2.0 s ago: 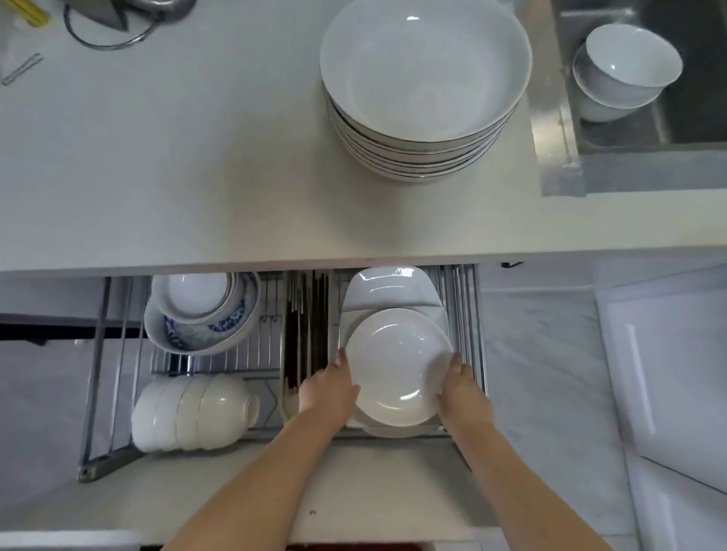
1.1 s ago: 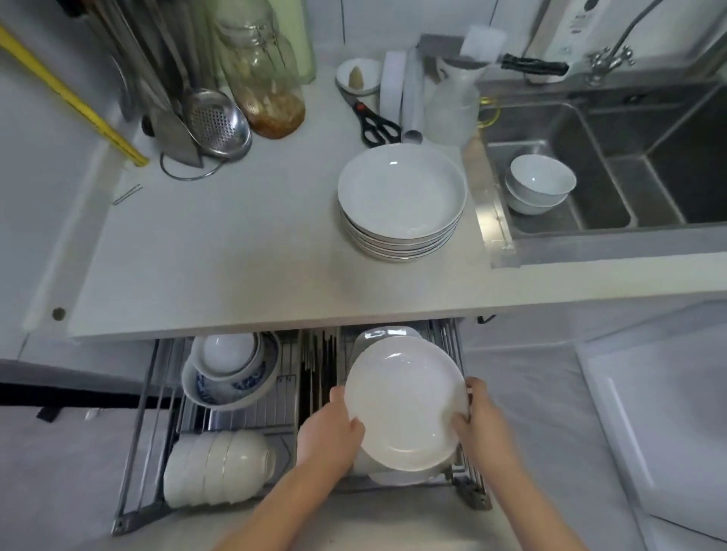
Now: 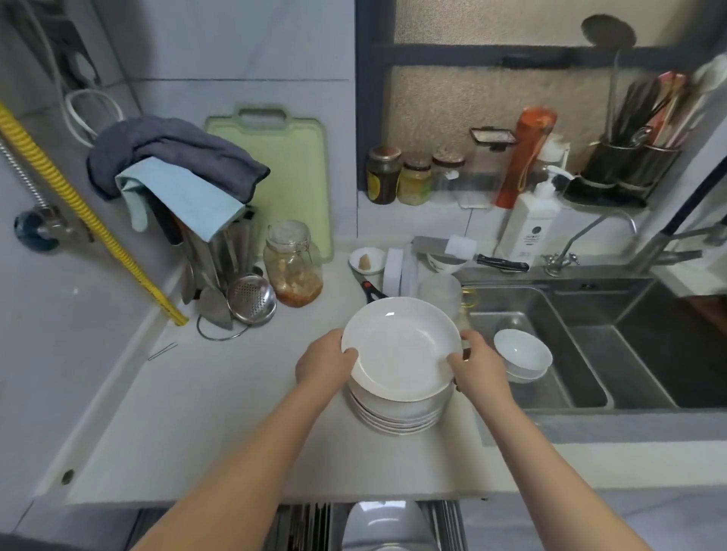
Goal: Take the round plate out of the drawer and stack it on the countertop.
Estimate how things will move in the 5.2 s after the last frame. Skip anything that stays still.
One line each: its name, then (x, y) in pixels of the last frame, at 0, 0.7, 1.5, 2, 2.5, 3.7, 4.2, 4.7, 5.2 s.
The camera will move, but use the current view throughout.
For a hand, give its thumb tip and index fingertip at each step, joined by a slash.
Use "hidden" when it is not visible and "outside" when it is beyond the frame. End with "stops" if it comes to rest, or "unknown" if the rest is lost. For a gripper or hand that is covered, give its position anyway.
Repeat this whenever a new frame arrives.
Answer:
round white plate: (401, 349) (400, 365) (399, 363) (399, 363) (399, 363) (399, 363) hidden hidden hidden
round white plate: outside outside outside outside outside outside (413, 429) (404, 355) (402, 362)
left hand: (348, 348)/(350, 334) (350, 367)/(348, 353) outside/(364, 517) outside outside outside (335, 400)/(342, 377) (338, 346)/(342, 334) (340, 351)/(341, 346)
right hand: (454, 357)/(454, 339) (450, 373)/(451, 358) outside/(440, 528) outside outside outside (494, 436)/(487, 415) (464, 356)/(457, 346) (457, 368)/(454, 361)

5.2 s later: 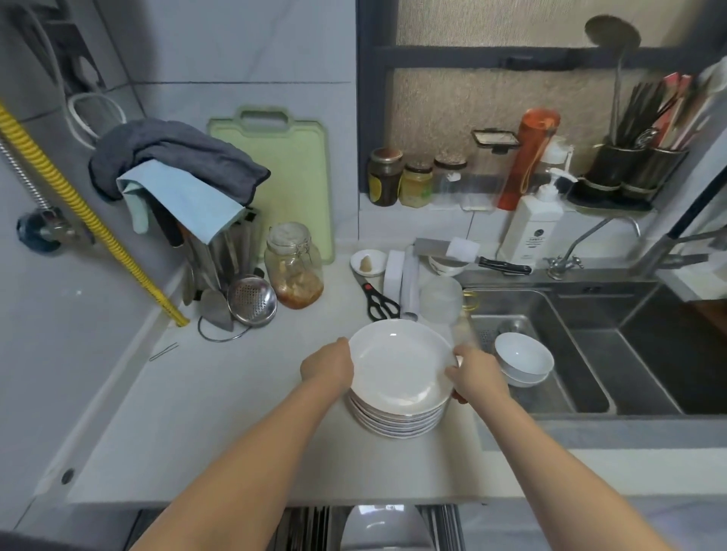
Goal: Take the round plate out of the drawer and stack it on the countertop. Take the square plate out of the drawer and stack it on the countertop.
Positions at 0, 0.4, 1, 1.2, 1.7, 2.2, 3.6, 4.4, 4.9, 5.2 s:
square white plate: outside outside outside outside outside outside outside (219, 424) (222, 411) (224, 404)
left hand: (339, 354)/(341, 349) (347, 355)/(342, 353) (350, 511)/(350, 478) outside outside outside outside (163, 411)/(169, 408) (166, 400)/(172, 400) (159, 413)/(160, 405)
right hand: (456, 372)/(453, 365) (453, 366)/(452, 379) (417, 517)/(420, 488) outside/(417, 547) outside outside outside (287, 415)/(283, 407) (281, 404)/(280, 397) (282, 417)/(290, 411)

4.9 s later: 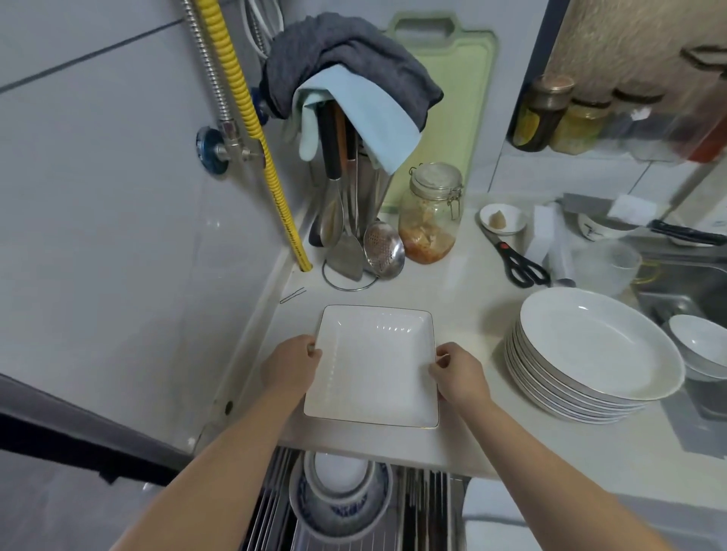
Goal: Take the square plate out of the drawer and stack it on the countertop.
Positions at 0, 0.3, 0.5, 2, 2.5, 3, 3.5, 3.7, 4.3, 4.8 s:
square white plate: (500, 537) (500, 537) (500, 537) outside outside outside (414, 517) (381, 417) (365, 369) (367, 363)
left hand: (315, 346)/(316, 346) (315, 359)/(310, 350) (360, 416)/(356, 405) outside/(449, 549) outside/(438, 548) outside/(393, 536) (310, 415)/(319, 379) (304, 363)/(311, 343) (308, 342)/(314, 328) (309, 340)/(316, 332)
right hand: (436, 366)/(432, 358) (444, 381)/(445, 375) (475, 437)/(472, 426) outside outside outside (481, 448)/(484, 421) (457, 390)/(458, 368) (436, 367)/(435, 350) (437, 361)/(435, 344)

